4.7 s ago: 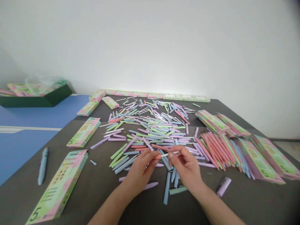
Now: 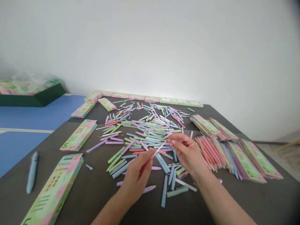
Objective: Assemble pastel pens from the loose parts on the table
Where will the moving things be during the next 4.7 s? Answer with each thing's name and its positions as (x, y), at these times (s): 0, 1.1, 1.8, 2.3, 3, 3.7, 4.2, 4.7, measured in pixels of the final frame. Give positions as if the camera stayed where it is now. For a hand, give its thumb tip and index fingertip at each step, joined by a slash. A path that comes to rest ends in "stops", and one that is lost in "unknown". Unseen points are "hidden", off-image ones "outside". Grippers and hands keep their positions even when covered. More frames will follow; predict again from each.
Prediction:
pink pen body: (151, 158) (154, 163) (154, 165) (155, 164) (156, 171) (154, 167) (144, 167) (142, 170)
white ink refill: (160, 149) (165, 156) (165, 157) (166, 157) (164, 162) (159, 156) (148, 149) (144, 147)
left hand: (152, 161)/(157, 152) (155, 166)/(162, 158) (155, 167)/(162, 159) (155, 166)/(163, 160) (161, 171)/(166, 168) (158, 166)/(161, 169) (149, 156)/(152, 156) (145, 155)/(150, 151)
right hand: (172, 141)/(173, 137) (177, 149)/(178, 146) (177, 151)/(177, 146) (177, 152)/(177, 148) (167, 159)/(167, 154) (170, 148)/(165, 147) (136, 152)/(137, 155) (134, 150)/(139, 155)

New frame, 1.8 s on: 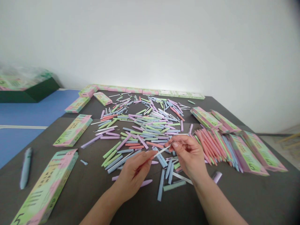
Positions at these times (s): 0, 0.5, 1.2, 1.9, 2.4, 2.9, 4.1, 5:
pink pen body: (149, 159) (150, 159) (152, 166) (149, 162) (137, 162) (135, 166) (148, 164) (147, 162)
white ink refill: (161, 152) (161, 151) (159, 156) (155, 151) (142, 144) (137, 141) (156, 154) hidden
pink tapered pen barrel: (133, 144) (133, 144) (133, 144) (133, 144) (133, 144) hidden (177, 142) (162, 154)
left hand: (150, 162)/(158, 154) (150, 161)/(158, 154) (156, 166)/(162, 163) (153, 161)/(156, 164) (143, 151)/(147, 151) (138, 149)/(144, 146) (152, 163)/(157, 168) (152, 163)/(153, 159)
right hand: (173, 145)/(173, 140) (173, 146)/(173, 142) (162, 153)/(162, 149) (166, 142)/(160, 141) (133, 146)/(133, 149) (131, 144)/(135, 150) (179, 142)/(175, 139) (160, 157)/(159, 153)

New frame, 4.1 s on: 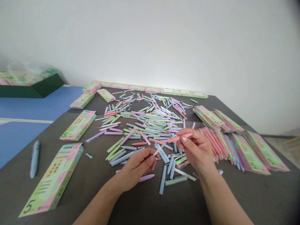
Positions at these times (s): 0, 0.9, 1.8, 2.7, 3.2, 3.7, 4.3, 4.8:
pink tapered pen barrel: (180, 137) (165, 149) (164, 152) (163, 151) stops
left hand: (156, 157)/(160, 162) (154, 158)/(156, 154) (154, 158)/(155, 154) (153, 157)/(154, 153) (152, 156)/(153, 151) (152, 155)/(153, 151) (151, 156)/(153, 150) (151, 155)/(152, 149)
right hand: (182, 138)/(178, 135) (163, 152)/(162, 149) (160, 151)/(162, 159) (162, 147)/(168, 161) (163, 150)/(162, 152) (163, 153)/(159, 145) (161, 153)/(159, 150) (160, 150)/(161, 156)

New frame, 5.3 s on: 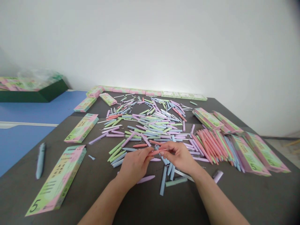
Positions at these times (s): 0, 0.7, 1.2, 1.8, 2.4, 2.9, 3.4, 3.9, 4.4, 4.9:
pink pen body: (152, 154) (148, 141) (142, 145) (146, 142) (149, 142) (186, 128) (198, 135) (209, 142) stops
pink tapered pen barrel: (162, 151) (163, 141) (156, 150) (158, 144) (161, 143) (194, 133) hidden hidden hidden hidden
blue pen barrel: hidden hidden hidden hidden hidden hidden hidden (165, 146) (164, 145) (156, 151)
left hand: (151, 155)/(153, 150) (139, 141)/(138, 134) (133, 138)/(133, 134) (136, 138)/(136, 136) (142, 142)/(140, 140) (139, 141)/(134, 135) (135, 141)/(133, 137) (136, 142)/(135, 138) (138, 144)/(138, 139) (153, 155)/(155, 142)
right hand: (161, 152)/(159, 152) (169, 141)/(168, 141) (158, 152)/(159, 152) (162, 146)/(162, 146) (165, 143)/(164, 143) (194, 134)/(193, 136) unknown

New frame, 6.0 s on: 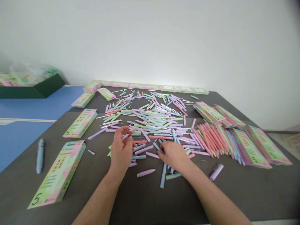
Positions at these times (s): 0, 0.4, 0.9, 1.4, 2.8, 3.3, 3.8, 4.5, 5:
blue pen barrel: (126, 136) (130, 136) (119, 133) (138, 141) hidden hidden hidden (135, 149) (137, 152)
blue tapered pen barrel: (158, 149) (158, 141) (132, 137) hidden hidden hidden hidden hidden hidden
left hand: (132, 137)/(130, 129) (137, 136)/(136, 131) (124, 130)/(124, 127) (140, 142)/(144, 136) unknown
right hand: (159, 151)/(163, 151) (157, 141)/(158, 145) (156, 130)/(152, 131) (142, 133)/(137, 127) (159, 121)/(157, 122) (157, 121)/(156, 120) (157, 120)/(156, 121) (142, 144)/(142, 145) (140, 111)/(134, 110)

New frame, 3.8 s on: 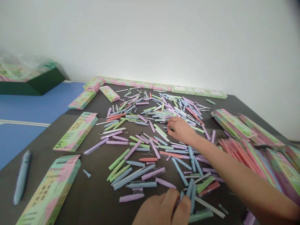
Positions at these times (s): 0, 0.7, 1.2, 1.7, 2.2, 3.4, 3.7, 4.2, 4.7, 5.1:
blue pen barrel: hidden (146, 180) (148, 185) (144, 183) (139, 181) (156, 190) (154, 188) (155, 188) (159, 194) (161, 195)
small blue pen clicker: hidden (157, 168) (161, 174) (160, 172) (158, 170) (178, 188) (177, 189) (176, 195) (176, 187) (182, 190)
left hand: (181, 210)/(188, 199) (156, 173)/(161, 170) (157, 178)/(161, 177) unknown
right hand: (169, 129)/(168, 131) (157, 178)/(155, 175) (148, 117)/(141, 115) (148, 115)/(147, 117) (163, 138)/(157, 134) (195, 184)/(191, 180) (193, 189)/(189, 185) (190, 192)/(186, 188) (194, 185)/(192, 181) (193, 189)/(188, 183)

